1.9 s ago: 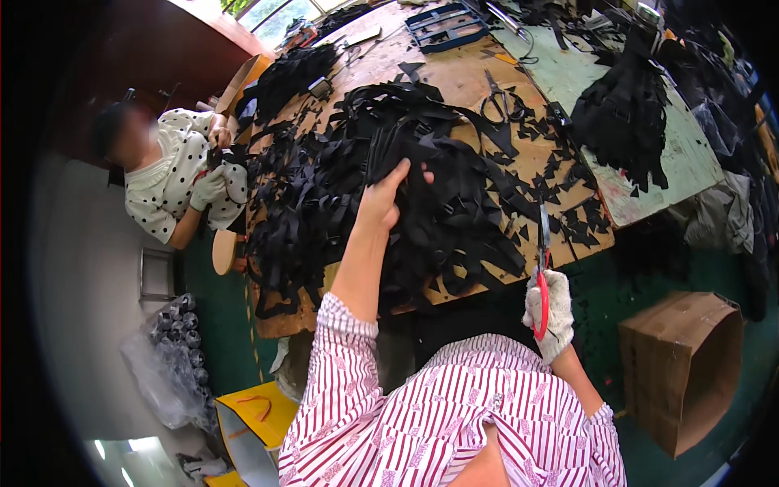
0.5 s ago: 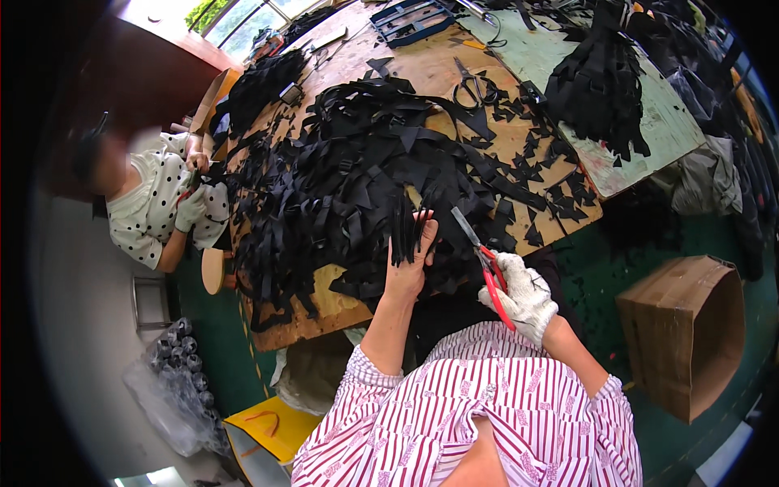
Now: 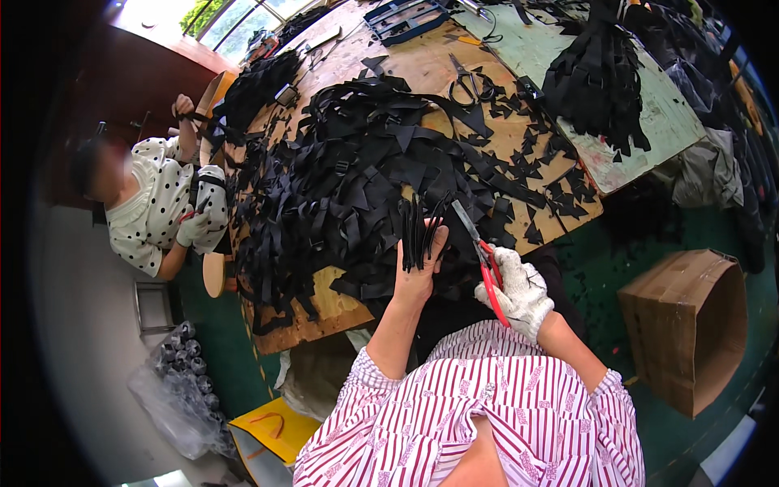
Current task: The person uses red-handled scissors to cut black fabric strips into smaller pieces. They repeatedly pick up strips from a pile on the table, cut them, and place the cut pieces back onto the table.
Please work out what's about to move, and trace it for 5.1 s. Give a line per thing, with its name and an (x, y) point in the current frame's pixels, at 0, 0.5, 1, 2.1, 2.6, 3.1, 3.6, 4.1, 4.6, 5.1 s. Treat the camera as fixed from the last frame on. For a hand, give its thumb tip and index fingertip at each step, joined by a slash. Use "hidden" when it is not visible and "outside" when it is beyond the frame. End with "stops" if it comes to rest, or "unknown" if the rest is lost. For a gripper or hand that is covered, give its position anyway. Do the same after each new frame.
red-handled scissors: (484, 258) (485, 256) (508, 244) (483, 256) (485, 255) (487, 216) (505, 215) (500, 218) (459, 247) (452, 269)
bundle of black fabric strips: (415, 233) (418, 234) (406, 232) (412, 240) (423, 248) (444, 250) (439, 210) (424, 254) (416, 233) (412, 230)
left hand: (445, 227)/(442, 225) (447, 229)/(443, 233) (433, 227)/(427, 220) (439, 231)/(433, 225) (436, 239)/(438, 232) (439, 233)/(456, 229) (447, 208)/(442, 191) (445, 252)/(453, 242) (435, 238)/(454, 236) (438, 240)/(443, 237)
right hand: (478, 295)/(493, 253) (480, 287)/(494, 255) (504, 270)/(507, 254) (475, 289)/(493, 250) (478, 285)/(492, 257) (476, 250)/(491, 222) (486, 247)/(500, 221) (482, 240)/(484, 229) (463, 275)/(463, 242) (464, 294)/(461, 260)

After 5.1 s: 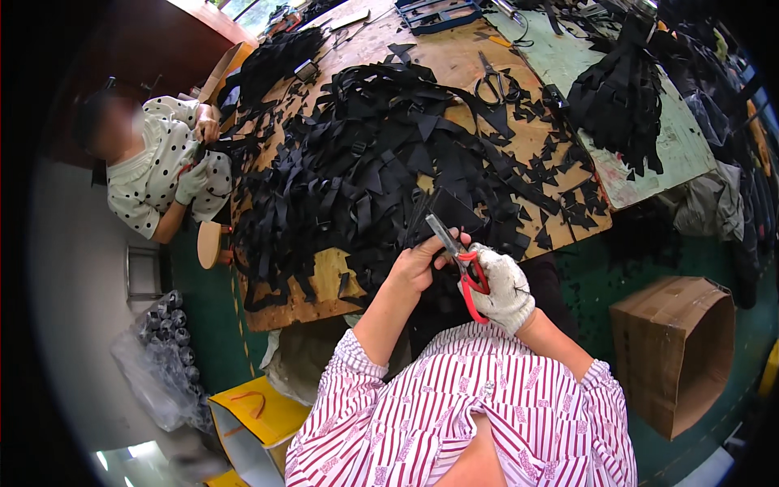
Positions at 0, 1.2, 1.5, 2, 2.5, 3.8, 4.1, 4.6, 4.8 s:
red-handled scissors: (461, 263) (484, 255) (485, 251) (484, 248) (479, 249) (543, 242) (549, 246) (545, 251) (542, 244)
bundle of black fabric strips: (426, 219) (415, 230) (420, 236) (417, 239) (407, 242) (447, 155) (457, 164) (412, 143) (374, 150)
left hand: (452, 232)/(457, 230) (439, 239)/(434, 222) (437, 238)/(431, 223) (432, 239)/(427, 224) (422, 241)/(424, 233) (437, 174)/(425, 146) (452, 186)/(438, 154) (417, 168)/(395, 137) (398, 166)/(399, 143)
right hand: (470, 289)/(472, 255) (477, 287)/(494, 251) (477, 283)/(490, 260) (479, 276)/(485, 254) (478, 280)/(477, 259) (535, 253)/(530, 251) (544, 258)/(539, 256) (534, 266)/(537, 258) (523, 264)/(534, 253)

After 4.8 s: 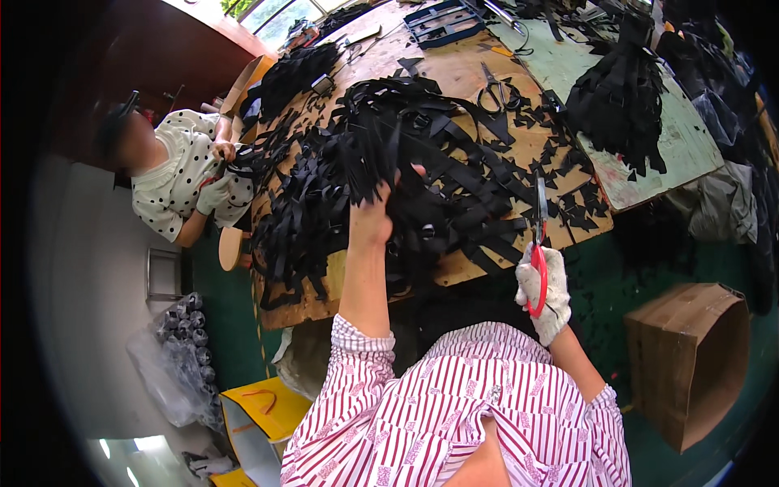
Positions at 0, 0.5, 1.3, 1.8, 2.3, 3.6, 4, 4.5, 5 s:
red-handled scissors: (538, 246) (499, 189) (500, 226) (490, 247) (490, 242) (484, 243) (481, 245) (481, 241) (491, 176)
bundle of black fabric strips: (371, 161) (438, 218) (399, 211) (412, 224) (426, 221) (427, 228) (424, 228) (423, 231) (396, 218)
left hand: (393, 175)/(395, 153) (441, 220)/(447, 206) (417, 222)/(412, 202) (428, 222)/(425, 200) (433, 228)/(428, 199) (441, 229)/(445, 216) (432, 232)/(439, 218) (433, 235)/(441, 224) (420, 224)/(416, 226)
right hand: (518, 266)/(531, 255) (476, 223)/(497, 197) (487, 262)/(501, 238) (486, 275)/(488, 260) (488, 263)/(486, 256) (475, 269)/(484, 251) (476, 264)/(478, 259) (474, 262)/(479, 256) (487, 203)/(502, 179)

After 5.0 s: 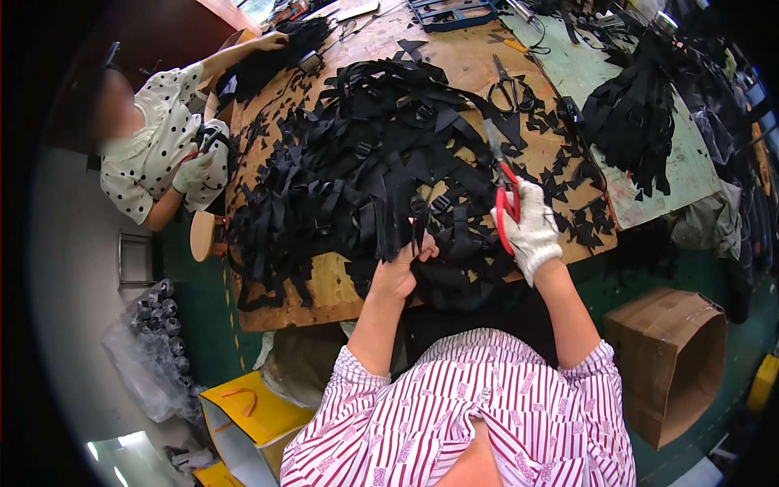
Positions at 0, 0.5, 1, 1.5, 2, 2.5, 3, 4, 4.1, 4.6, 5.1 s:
red-handled scissors: (504, 183) (480, 187) (490, 181) (480, 191) (481, 187) (474, 182) (492, 189) (507, 250) (506, 250) (506, 247) (504, 244)
bundle of black fabric strips: (399, 223) (417, 204) (424, 200) (425, 201) (430, 203) (432, 203) (437, 199) (439, 218) (440, 218) (449, 227) (437, 224)
left hand: (427, 232)/(421, 232) (438, 208)/(448, 203) (445, 204)/(456, 201) (449, 205)/(463, 202) (451, 206)/(465, 200) (450, 202)/(464, 193) (453, 198)/(471, 195) (466, 219)/(457, 221) (466, 221)/(457, 222) (452, 239)/(444, 215) (450, 236)/(445, 218)
right hand: (498, 211)/(515, 187) (485, 215)/(501, 186) (491, 208)/(507, 185) (485, 215)/(500, 191) (485, 211)/(499, 189) (479, 205)/(493, 183) (491, 213)/(505, 187) (496, 283)/(518, 247) (495, 282)/(517, 247) (496, 275)/(513, 252) (497, 273)/(506, 257)

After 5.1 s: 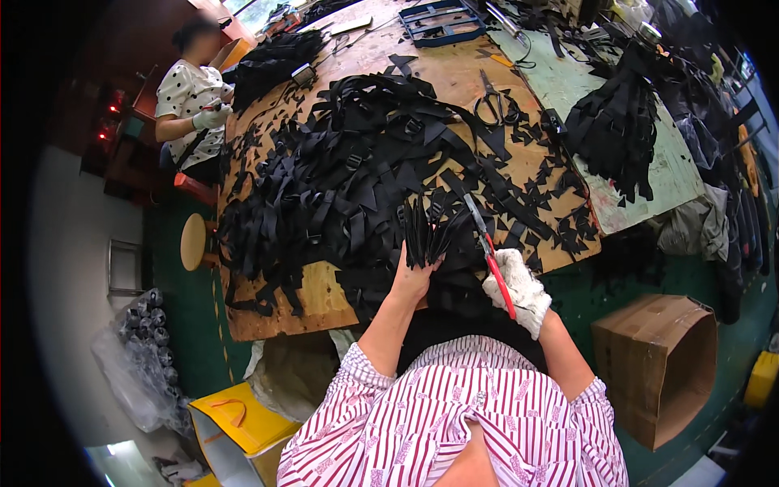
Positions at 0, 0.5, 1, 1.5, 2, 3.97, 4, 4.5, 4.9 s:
red-handled scissors: (489, 252) (489, 251) (490, 254) (490, 258) (487, 252) (441, 231) (448, 237) (468, 266) (473, 292)
bundle of black fabric strips: (425, 234) (425, 232) (429, 235) (428, 232) (427, 236) (397, 238) (399, 245) (364, 266) (373, 265)
left hand: (437, 246)/(432, 229) (442, 242)/(438, 232) (448, 241)/(442, 239) (453, 242)/(448, 237) (451, 240)/(441, 241) (418, 259)/(412, 223) (414, 263)/(403, 229) (391, 263)/(390, 250) (396, 262)/(388, 250)
right hand: (483, 280)/(492, 264) (504, 269)/(484, 277) (487, 278)/(488, 267) (484, 280)/(481, 274) (482, 280)/(486, 264) (426, 230)/(426, 208) (425, 230)/(426, 209) (461, 302)/(475, 270) (474, 332)/(483, 298)

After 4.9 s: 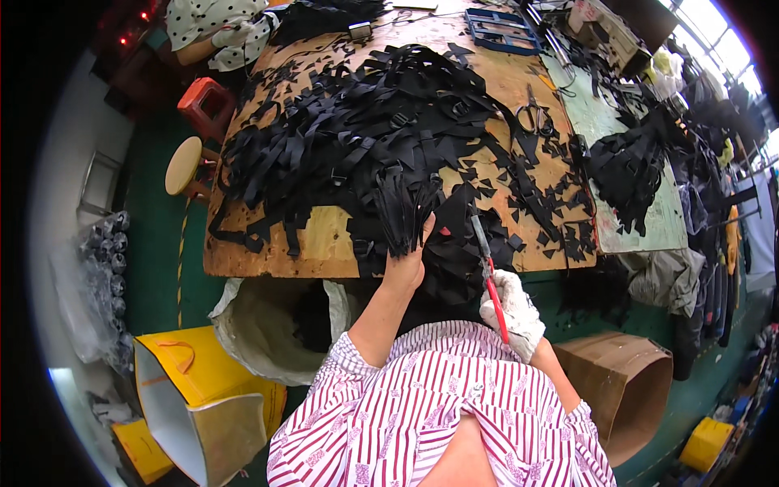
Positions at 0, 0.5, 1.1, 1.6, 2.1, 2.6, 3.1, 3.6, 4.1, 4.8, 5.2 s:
red-handled scissors: (487, 270) (488, 264) (489, 257) (491, 254) (495, 250) (550, 248) (552, 259) (547, 261) (547, 263) (533, 265) (531, 264)
bundle of black fabric strips: (403, 217) (429, 221) (439, 226) (444, 227) (444, 229) (418, 138) (285, 20) (205, 73) (226, 126) (402, 235) (451, 174)
left hand: (427, 220)/(421, 206) (442, 244)/(440, 215) (446, 243)/(438, 214) (450, 241)/(442, 213) (452, 243)/(446, 215) (447, 137)/(442, 144) outside (173, 24)/(185, 30) (212, 104)/(214, 93) (392, 245)/(405, 221) (446, 187)/(449, 170)
right hand: (481, 308)/(493, 278) (477, 295)/(499, 257) (477, 285)/(497, 253) (483, 275)/(491, 256) (485, 273)/(493, 256) (540, 257)/(537, 253) (546, 266)/(542, 265) (537, 271)/(534, 267) (537, 273)/(537, 267) (526, 271)/(524, 270) (527, 270)/(525, 269)

